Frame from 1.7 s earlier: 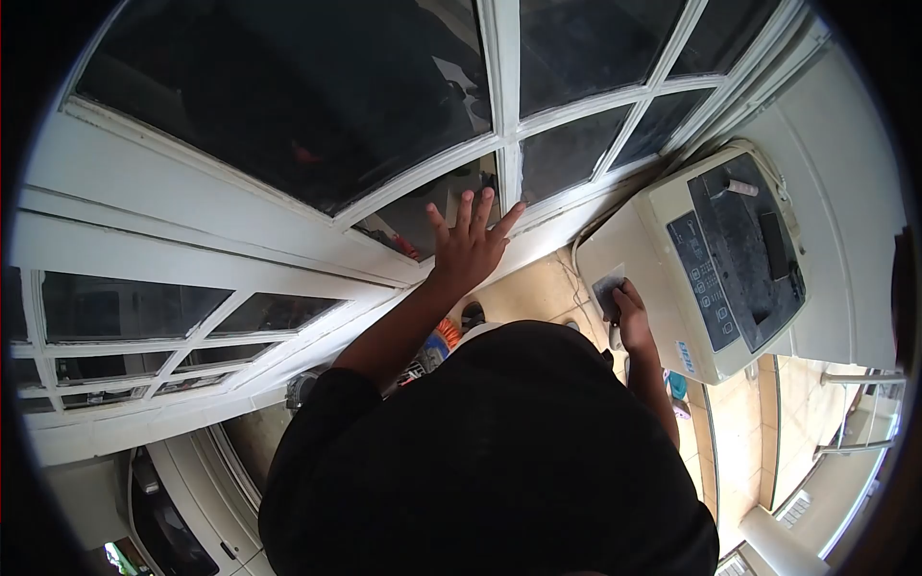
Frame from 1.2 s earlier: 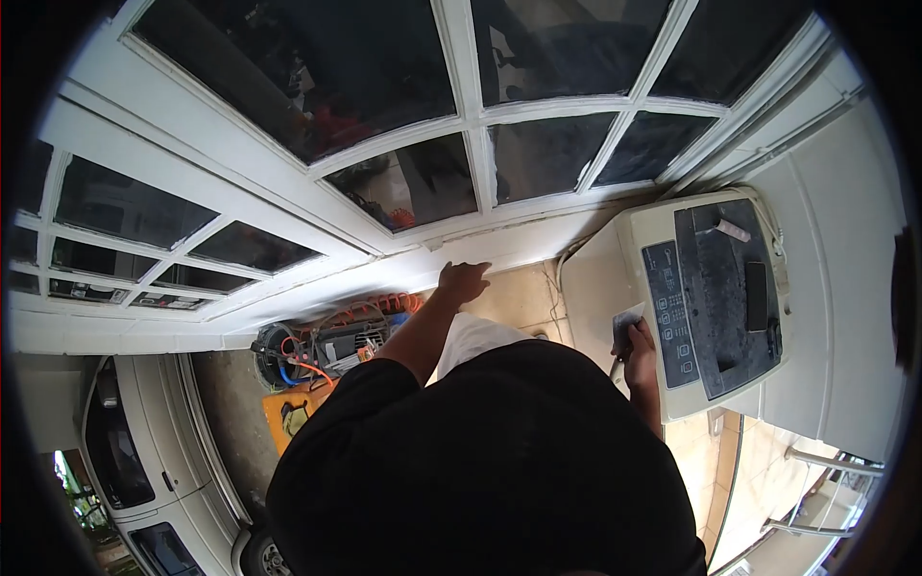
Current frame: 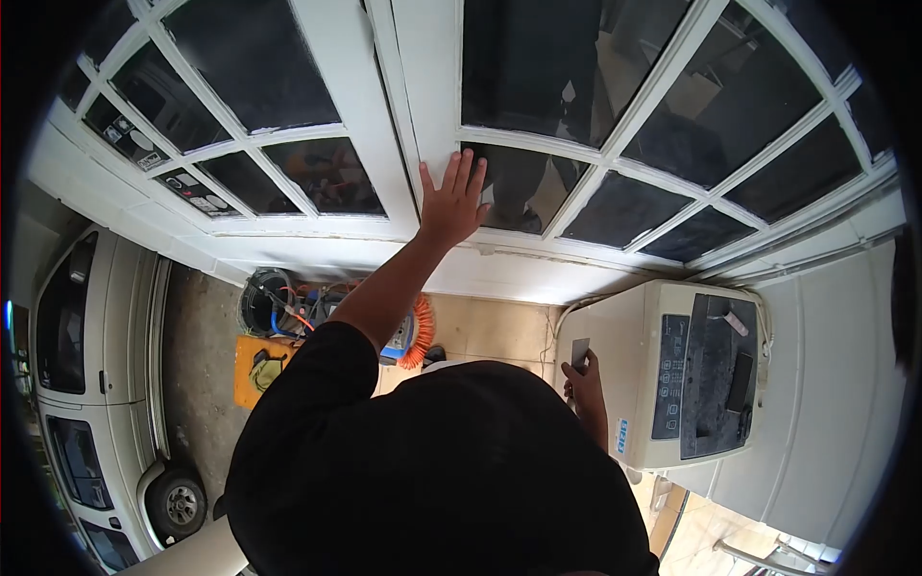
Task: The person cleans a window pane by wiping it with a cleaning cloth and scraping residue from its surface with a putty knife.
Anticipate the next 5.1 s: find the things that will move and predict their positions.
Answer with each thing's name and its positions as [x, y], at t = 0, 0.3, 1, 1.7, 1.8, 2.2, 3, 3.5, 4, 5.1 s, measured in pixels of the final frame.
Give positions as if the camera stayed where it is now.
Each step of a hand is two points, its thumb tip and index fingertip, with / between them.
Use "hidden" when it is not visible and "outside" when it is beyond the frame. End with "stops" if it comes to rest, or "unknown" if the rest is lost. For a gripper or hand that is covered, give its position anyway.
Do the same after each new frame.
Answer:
metal putty knife: [581, 354] [571, 393] [571, 393] [615, 368] [619, 372] [586, 357] [523, 372] [523, 358] [518, 349] [605, 287]
yellow-green and black cleaning cloth: [267, 372] [267, 372] [267, 372] [267, 372] [267, 372] [267, 372] [267, 372] [263, 372] [264, 376] [503, 191]
left hand: [486, 206]/[484, 165] [447, 346]/[453, 329] [477, 156]/[437, 126] [458, 199]/[431, 177] [462, 236]/[448, 215] [421, 342]/[412, 346] [294, 374]/[292, 370] [280, 369]/[271, 369] [260, 395]/[263, 397] [494, 172]/[485, 158]
right hand: [563, 364]/[584, 350] [553, 394]/[577, 387] [551, 397]/[578, 388] [599, 373]/[619, 362] [605, 376]/[623, 367] [574, 364]/[593, 353] [521, 386]/[531, 368] [522, 372]/[531, 355] [519, 359]/[523, 346] [602, 299]/[599, 281]

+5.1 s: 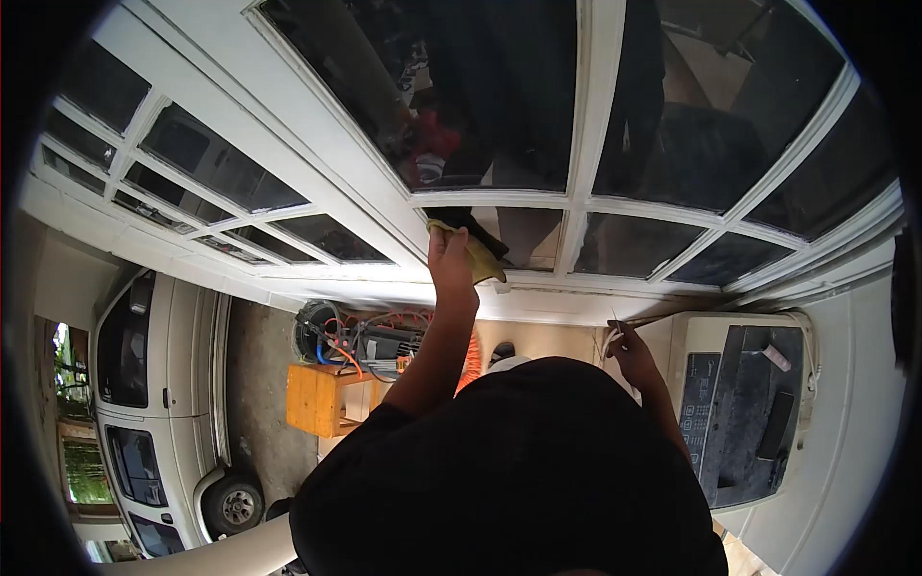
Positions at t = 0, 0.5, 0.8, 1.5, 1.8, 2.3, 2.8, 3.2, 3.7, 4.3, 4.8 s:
metal putty knife: [615, 330] [601, 318] [605, 321] [622, 337] [616, 349] [608, 352] [630, 373] [650, 387] [643, 385] [639, 391] [624, 378]
yellow-green and black cleaning cloth: [473, 249] [437, 253] [445, 268] [465, 291] [469, 291] [451, 268] [448, 246] [539, 238] [524, 283] [506, 286] [457, 289]
left hand: [463, 230]/[455, 214] [508, 241]/[444, 223] [499, 241]/[446, 235] [513, 269]/[472, 268] [511, 266]/[474, 270] [513, 258]/[463, 239] [515, 229]/[462, 210] [575, 255]/[560, 219] [568, 295]/[553, 261] [530, 304]/[521, 274] [517, 288]/[478, 268]
right hand: [611, 343]/[610, 323] [597, 339]/[594, 321] [600, 341]/[597, 324] [616, 360]/[616, 343] [611, 369]/[610, 351] [598, 370]/[599, 353] [616, 389]/[620, 372] [635, 401]/[640, 385] [631, 404]/[634, 388] [628, 404]/[631, 389] [614, 397]/[617, 381]

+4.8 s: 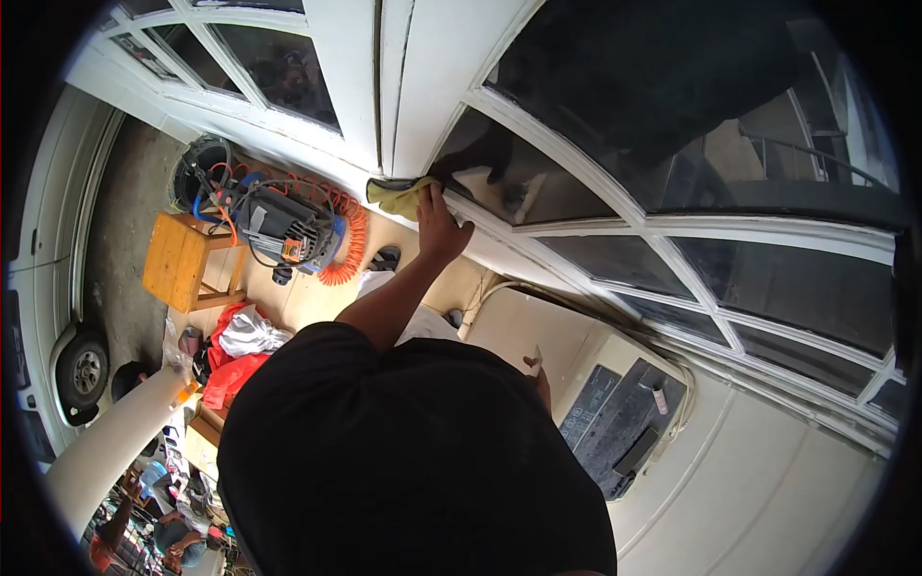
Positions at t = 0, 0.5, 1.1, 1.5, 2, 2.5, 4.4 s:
metal putty knife: [536, 361] [542, 364] [544, 369] [541, 367] [539, 356] [539, 334] [534, 344]
yellow-green and black cleaning cloth: [402, 196] [477, 214] [467, 230] [516, 232] [549, 233] [565, 226] [434, 211]
left hand: [469, 224]/[436, 182] [517, 260]/[495, 208] [522, 285]/[514, 233] [559, 279]/[553, 224] [598, 279]/[615, 224] [577, 265]/[599, 215] [477, 222]/[440, 183]
right hand: [520, 376]/[526, 360] [526, 379]/[532, 362] [529, 383]/[535, 367] [525, 381]/[531, 365] [522, 369]/[530, 352] [525, 351]/[530, 334] [517, 362]/[522, 347]

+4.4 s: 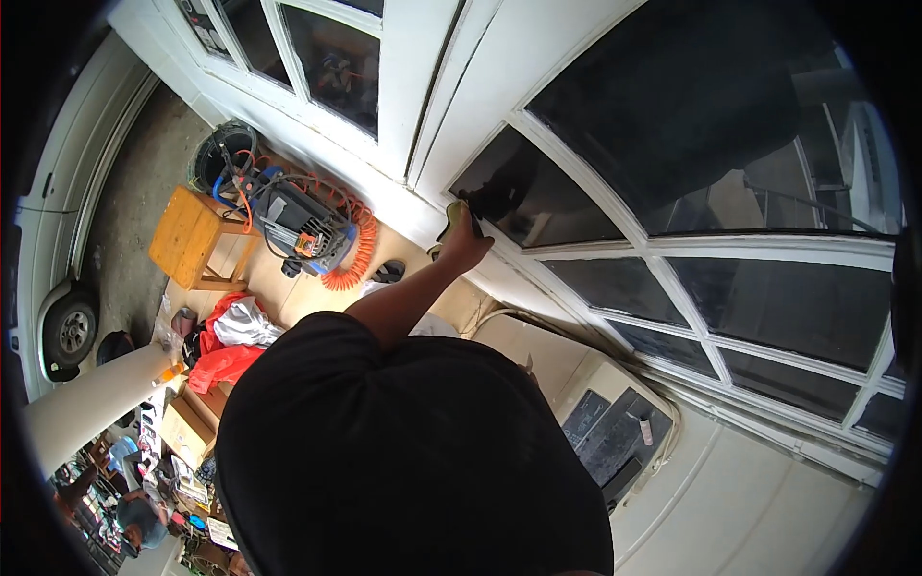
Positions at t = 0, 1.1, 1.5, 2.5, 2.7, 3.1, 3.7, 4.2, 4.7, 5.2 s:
metal putty knife: [529, 364] [551, 377] [550, 384] [487, 370] [468, 355] [460, 368] [491, 387] [520, 424] [544, 393] [527, 340]
yellow-green and black cleaning cloth: [452, 223] [488, 165] [547, 209] [355, 278] [301, 269] [183, 252] [193, 242] stops
left hand: [490, 240]/[460, 199] [553, 188]/[520, 124] [591, 281]/[602, 224] [352, 272]/[356, 259] [285, 259]/[287, 251] [148, 235]/[135, 235] [323, 358]/[324, 340] [511, 412]/[508, 397] [493, 298]/[500, 277] [516, 331]/[486, 338]
right hand: [511, 380]/[517, 367] [534, 388]/[538, 373] [537, 395]/[541, 379] [469, 380]/[477, 366] [449, 368]/[456, 354] [441, 380]/[450, 365] [477, 409]/[494, 385] [510, 445]/[537, 418] [531, 414]/[555, 394] [520, 382]/[529, 359]

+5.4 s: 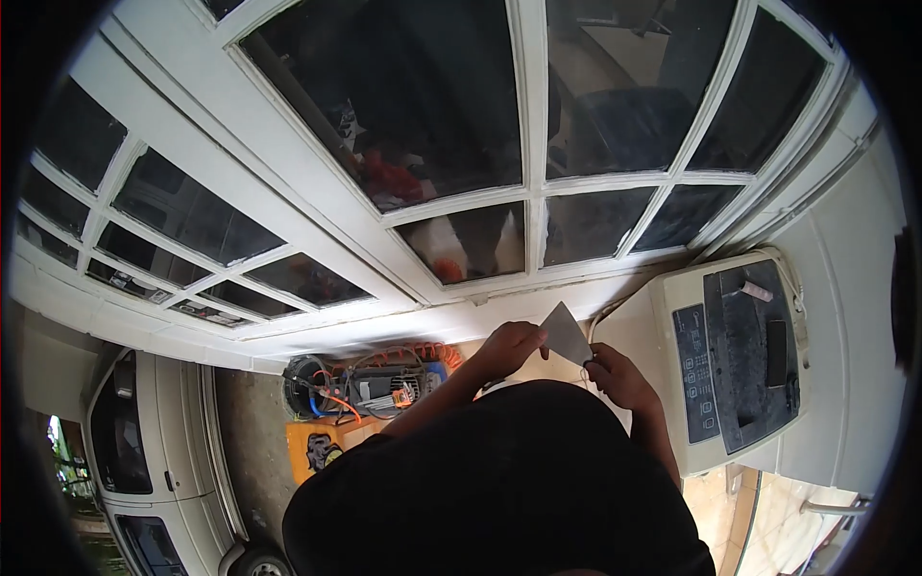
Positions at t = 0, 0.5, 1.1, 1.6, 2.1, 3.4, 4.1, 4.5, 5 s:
metal putty knife: [566, 336] [562, 352] [530, 291] [546, 175] [515, 171] [512, 175] [510, 177] [517, 178] [519, 177]
left hand: [544, 332]/[539, 353] [533, 352]/[531, 354] [429, 304]/[427, 303] [532, 270]/[519, 224] [546, 245]/[524, 196] stops
right hand: [587, 369]/[584, 358] [587, 381]/[585, 381] [555, 315]/[556, 307] [590, 190]/[577, 171] [575, 166]/[532, 155] [592, 183]/[531, 165] [576, 181]/[534, 167] [589, 188]/[537, 171] [589, 191]/[539, 169]

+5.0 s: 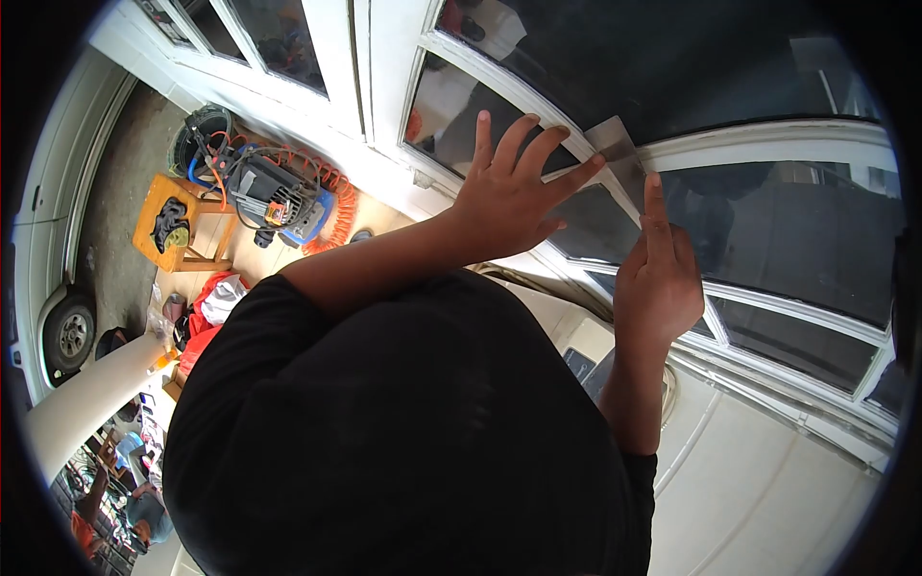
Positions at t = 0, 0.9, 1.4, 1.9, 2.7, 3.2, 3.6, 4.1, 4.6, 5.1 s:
metal putty knife: [617, 153] [610, 145] [605, 142] [603, 139] [601, 135] [594, 127] [593, 128] [589, 122] [619, 147] [617, 153]
left hand: [559, 222]/[600, 171] [558, 220]/[594, 165] [558, 219]/[593, 161] [555, 219]/[588, 162] [557, 221]/[584, 157] [559, 222]/[580, 149] [558, 222]/[575, 149] [559, 222]/[576, 144] [563, 226]/[600, 163] [560, 225]/[598, 169]
right hand: [652, 236]/[649, 176] [650, 232]/[645, 172] [647, 232]/[641, 170] [639, 220]/[639, 167] [636, 214]/[636, 163] [630, 207]/[629, 159] [629, 201]/[628, 155] [630, 199]/[622, 146] [653, 233]/[651, 173] [646, 227]/[649, 179]

